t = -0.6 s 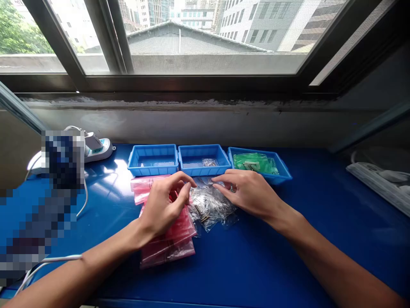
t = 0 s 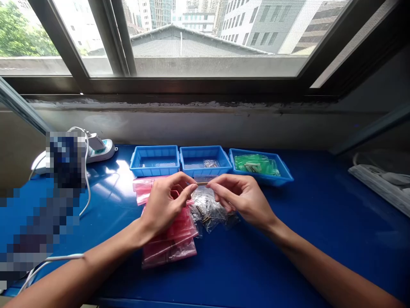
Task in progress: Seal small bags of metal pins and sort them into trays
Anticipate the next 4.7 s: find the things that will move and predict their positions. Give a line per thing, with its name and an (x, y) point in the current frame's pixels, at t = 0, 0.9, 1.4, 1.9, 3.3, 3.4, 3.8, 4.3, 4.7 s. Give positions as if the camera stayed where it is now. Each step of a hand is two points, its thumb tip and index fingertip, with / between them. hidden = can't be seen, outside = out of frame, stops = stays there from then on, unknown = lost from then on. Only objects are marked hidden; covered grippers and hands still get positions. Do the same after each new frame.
small clear bag with metal pin: (202, 183) (203, 181) (204, 183) (205, 190) (215, 165) (217, 159) (211, 163) stops
left hand: (201, 187)/(198, 192) (195, 187)/(200, 180) (194, 187)/(200, 182) (204, 188)/(198, 199) (193, 180)/(196, 181) (194, 181)/(196, 183) (194, 184)/(199, 186) (194, 184)/(198, 191) (198, 184)/(198, 176)
right hand: (207, 187)/(207, 192) (213, 189)/(204, 176) (214, 189)/(204, 179) (211, 188)/(211, 202) (217, 171)/(212, 179) (222, 165)/(214, 170) (210, 190)/(202, 180) (210, 188)/(208, 189) (212, 179)/(216, 187)

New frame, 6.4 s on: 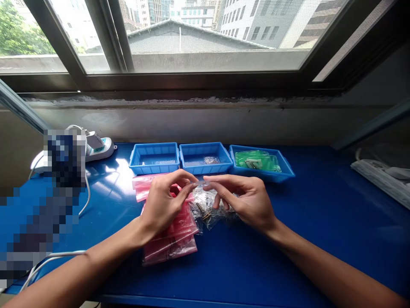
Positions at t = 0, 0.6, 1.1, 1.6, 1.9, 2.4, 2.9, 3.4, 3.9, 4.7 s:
small clear bag with metal pin: (201, 185) (201, 182) (203, 187) (201, 182) (203, 181) (215, 164) (204, 160) stops
small clear bag with metal pin: hidden hidden hidden hidden hidden hidden hidden (207, 179) (203, 186) (202, 187)
left hand: (196, 184)/(199, 185) (194, 183)/(199, 180) (203, 184)/(196, 195) (196, 183)/(199, 177) (196, 185)/(199, 179) (192, 176)/(196, 181) (194, 179)/(197, 184) (195, 178)/(196, 181) (203, 183)/(199, 192) (201, 186)/(199, 189)
right hand: (210, 185)/(201, 179) (214, 188)/(204, 180) (212, 186)/(212, 199) (212, 186)/(203, 177) (214, 185)/(206, 177) (220, 168)/(214, 176) (215, 186)/(204, 177) (211, 177)/(206, 179) (207, 185)/(199, 186) (208, 186)/(199, 183)

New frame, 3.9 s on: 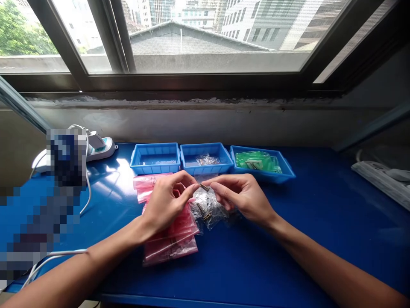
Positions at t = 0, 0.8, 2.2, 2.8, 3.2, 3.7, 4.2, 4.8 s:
small clear bag with metal pin: (204, 186) (203, 187) (204, 187) (202, 179) (203, 188) (207, 160) hidden hidden
left hand: (203, 183)/(200, 192) (201, 186)/(200, 189) (202, 184)/(201, 194) (196, 184)/(202, 179) (202, 185)/(198, 193) (193, 177)/(196, 180) stops
right hand: (208, 185)/(199, 186) (209, 186)/(199, 183) (207, 188)/(210, 199) (214, 188)/(203, 173) (208, 190)/(203, 194) (226, 159)/(218, 163) (207, 188)/(200, 177) (206, 192)/(209, 195)

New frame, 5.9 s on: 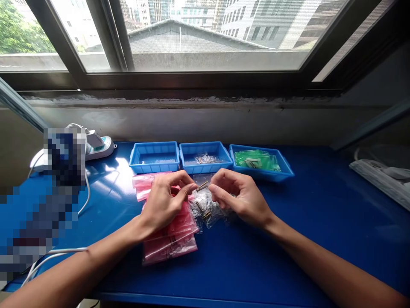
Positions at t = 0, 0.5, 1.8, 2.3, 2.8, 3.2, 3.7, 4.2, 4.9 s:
small clear bag with metal pin: (202, 184) (202, 182) (204, 183) (202, 184) (202, 182) (209, 167) (206, 158) hidden hidden
small clear bag with metal pin: hidden hidden hidden hidden hidden hidden hidden (222, 183) (203, 180)
left hand: (199, 184)/(197, 194) (201, 183)/(199, 187) (203, 183)/(198, 189) (198, 183)/(199, 180) (197, 181)/(199, 178) (194, 173)/(197, 178) (195, 177)/(198, 185) (195, 180)/(198, 190) (202, 182)/(198, 191)
right hand: (204, 192)/(212, 193) (206, 186)/(202, 187) (210, 183)/(210, 197) (210, 183)/(201, 177) (212, 184)/(201, 176) (217, 170)/(211, 179) (221, 172)/(219, 177) (227, 183)/(222, 178) (208, 180)/(197, 178)

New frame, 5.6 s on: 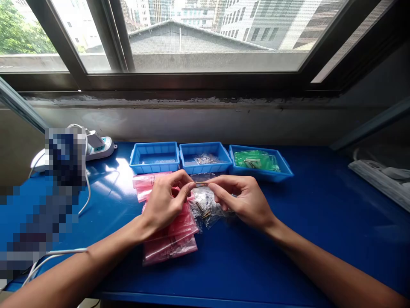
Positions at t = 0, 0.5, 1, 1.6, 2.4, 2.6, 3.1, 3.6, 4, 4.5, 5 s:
small clear bag with metal pin: (202, 181) (203, 183) (202, 180) (203, 185) (204, 181) (218, 155) (209, 158) hidden hidden hidden hidden
small clear bag with metal pin: hidden hidden hidden hidden hidden hidden (222, 182) (214, 176) (202, 181) stops
left hand: (197, 183)/(196, 193) (198, 184)/(199, 183) (193, 183)/(198, 178) (201, 184)/(196, 195) (199, 183)/(198, 185) (196, 179)/(197, 180) (196, 184)/(200, 188) (197, 182)/(199, 183) (200, 182)/(196, 192) (203, 183)/(198, 191) (199, 182)/(200, 182)
right hand: (206, 187)/(200, 189) (210, 186)/(201, 174) (213, 188)/(201, 175) (209, 186)/(208, 201) (210, 182)/(206, 190) (223, 161)/(215, 166) (224, 184)/(225, 179) (221, 171)/(218, 176) (209, 181)/(206, 182) (208, 183)/(203, 184) (210, 183)/(202, 178)

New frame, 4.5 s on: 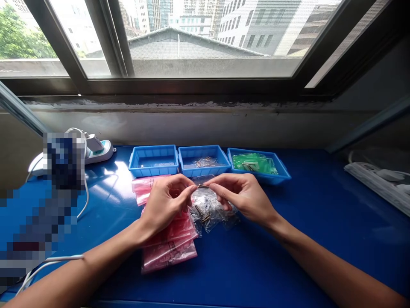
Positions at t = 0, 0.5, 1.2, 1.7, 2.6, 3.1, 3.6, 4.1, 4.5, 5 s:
small clear bag with metal pin: (201, 184) (201, 186) (202, 183) (203, 186) (204, 185) (207, 162) hidden hidden hidden hidden
small clear bag with metal pin: hidden hidden hidden hidden hidden hidden (223, 187) (212, 191) (207, 189) (204, 186)
left hand: (202, 186)/(197, 194) (198, 185)/(199, 185) (194, 186)/(198, 182) (203, 187)/(198, 198) (199, 188)/(198, 192) (193, 180)/(196, 190) (196, 185)/(198, 196) (198, 185)/(199, 188) (205, 194)/(203, 200) (203, 190)/(200, 196)
right hand: (207, 186)/(201, 187) (209, 186)/(201, 181) (215, 189)/(205, 179) (209, 187)/(209, 197) (210, 191)/(205, 195) (228, 159)/(217, 165) (225, 193)/(227, 187) (210, 191)/(221, 193) (207, 192)/(219, 193) (205, 196)/(209, 192)

